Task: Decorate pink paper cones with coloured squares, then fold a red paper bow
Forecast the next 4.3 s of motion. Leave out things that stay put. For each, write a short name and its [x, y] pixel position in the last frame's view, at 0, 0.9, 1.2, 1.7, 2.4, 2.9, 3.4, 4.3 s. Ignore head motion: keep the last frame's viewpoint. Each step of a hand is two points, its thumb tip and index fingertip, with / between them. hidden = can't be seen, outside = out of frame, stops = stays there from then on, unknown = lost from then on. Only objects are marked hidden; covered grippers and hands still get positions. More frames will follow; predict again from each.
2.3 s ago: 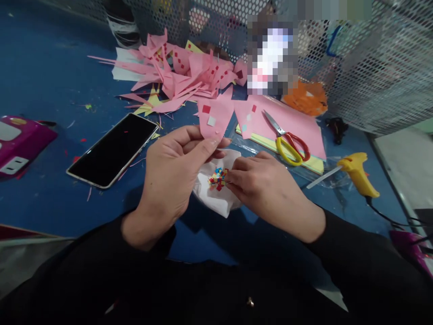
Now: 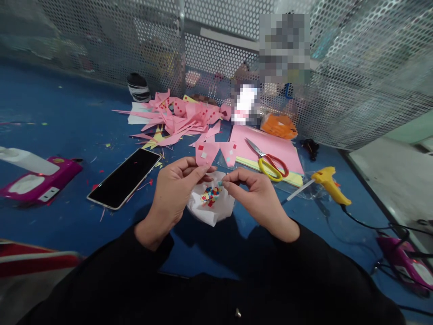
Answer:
pink paper bow with coloured squares: [215, 152] [250, 159] [247, 161] [243, 163] [235, 159] [237, 160] [237, 158] [242, 164]
left hand: [214, 165]/[209, 167] [243, 171]/[226, 165] [238, 176]/[231, 174] [237, 178]/[237, 177] [237, 180]/[235, 176] [237, 176]/[232, 176] [238, 177]/[234, 176] [238, 175]/[224, 177]
right hand: [224, 183]/[223, 187] [258, 161]/[255, 167] [257, 162]/[253, 167] [260, 160]/[256, 166] [244, 168]/[237, 172] [250, 165]/[240, 168] [241, 169]/[240, 172] [247, 166]/[250, 170]

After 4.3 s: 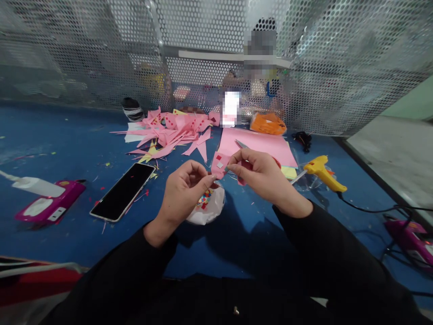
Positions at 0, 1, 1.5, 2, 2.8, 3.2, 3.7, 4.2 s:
pink paper bow with coloured squares: [223, 165] [221, 164] [222, 166] [219, 171] [206, 152] [213, 155] stops
left hand: [219, 176]/[207, 179] [218, 176]/[222, 180] [218, 176]/[218, 182] [221, 177]/[215, 187] [200, 160]/[199, 169] [204, 163]/[203, 175] [196, 158]/[193, 160] [196, 156]/[205, 155]
right hand: [228, 166]/[231, 170] [222, 171]/[223, 174] [230, 161]/[228, 156] [226, 166]/[223, 162] [226, 153]/[231, 150] [220, 161]/[228, 152] [225, 158]/[235, 146] [225, 160]/[229, 145]

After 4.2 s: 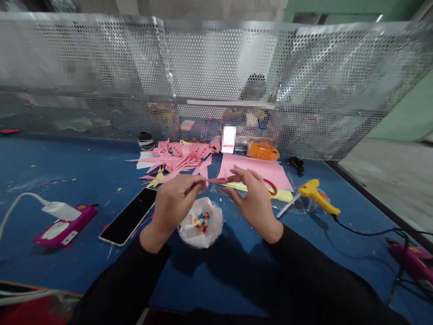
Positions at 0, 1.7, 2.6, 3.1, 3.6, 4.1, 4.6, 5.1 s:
scissors with red and yellow handles: [262, 183] [262, 183] [262, 183] [252, 179] [257, 180] [247, 225] [247, 226] [244, 223]
left hand: [201, 182]/[208, 181] [172, 116]/[166, 116] [219, 178]/[218, 172] unknown
right hand: [225, 185]/[228, 172] [238, 214]/[236, 212] [249, 199]/[247, 197] [252, 187]/[256, 181] [263, 191]/[264, 177] [272, 248]/[257, 223] [263, 244]/[257, 231] [263, 246]/[256, 230]

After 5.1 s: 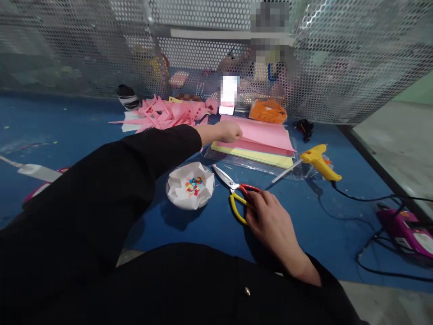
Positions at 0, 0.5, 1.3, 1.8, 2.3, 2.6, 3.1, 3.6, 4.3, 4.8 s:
stack of coloured paper sheets: [256, 140] [253, 139] [255, 135] [253, 136] [253, 137] [255, 136] [257, 129] [262, 96] [249, 135] [245, 138]
red paper sheet: hidden hidden hidden hidden hidden hidden hidden [263, 98] [250, 135] [252, 136]
left hand: [236, 139]/[236, 142] [237, 132]/[229, 136] [236, 148]/[235, 142] [236, 135]/[240, 135] [233, 154]/[238, 146] [237, 146]/[239, 145] [242, 132]/[241, 133] [252, 74]/[249, 74] [246, 112]/[251, 101] [211, 132]/[212, 130]

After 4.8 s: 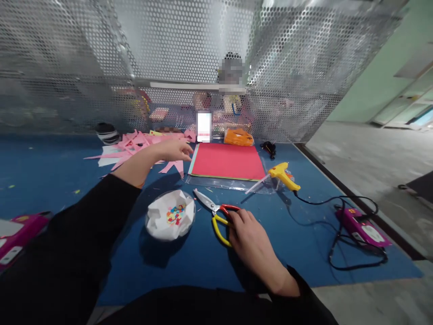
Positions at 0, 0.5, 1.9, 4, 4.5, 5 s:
scissors with red and yellow handles: [217, 212] [217, 212] [217, 212] [231, 167] [240, 168] [240, 168]
red paper sheet: [229, 161] [229, 161] [199, 136] [115, 274] [117, 290] [186, 235]
left hand: [191, 161]/[193, 158] [178, 191]/[180, 193] [157, 150]/[160, 146] [119, 229]/[113, 214] [133, 223]/[130, 212] [186, 190]/[186, 174]
right hand: [235, 228]/[227, 216] [234, 193]/[233, 187] [227, 138]/[227, 142] [236, 183]/[237, 167] [213, 180]/[215, 176] [224, 193]/[219, 193]

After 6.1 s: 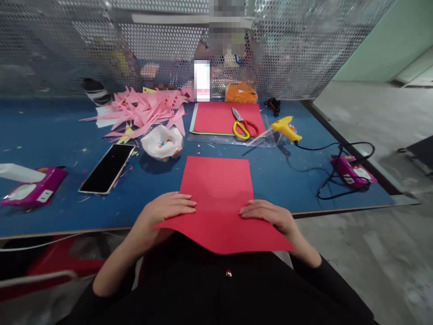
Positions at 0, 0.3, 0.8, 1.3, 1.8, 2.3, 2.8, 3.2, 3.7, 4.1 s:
red paper sheet: [218, 206] [219, 187] [220, 181] [219, 182] [219, 183] [219, 183] [217, 180] stops
left hand: [187, 227]/[197, 214] [182, 192]/[181, 201] [184, 182]/[183, 172] [183, 182]/[186, 174] [183, 181]/[186, 175] [182, 182]/[185, 176] [192, 182]/[208, 175] [213, 174]/[210, 174] [210, 182]/[227, 176] [213, 182]/[227, 175]
right hand: [253, 224]/[241, 220] [252, 202]/[247, 200] [246, 181]/[255, 167] [244, 182]/[254, 168] [242, 182]/[253, 170] [243, 183]/[253, 169] [246, 180]/[249, 167] [245, 182]/[248, 168] [244, 183]/[244, 173] [244, 182]/[243, 173]

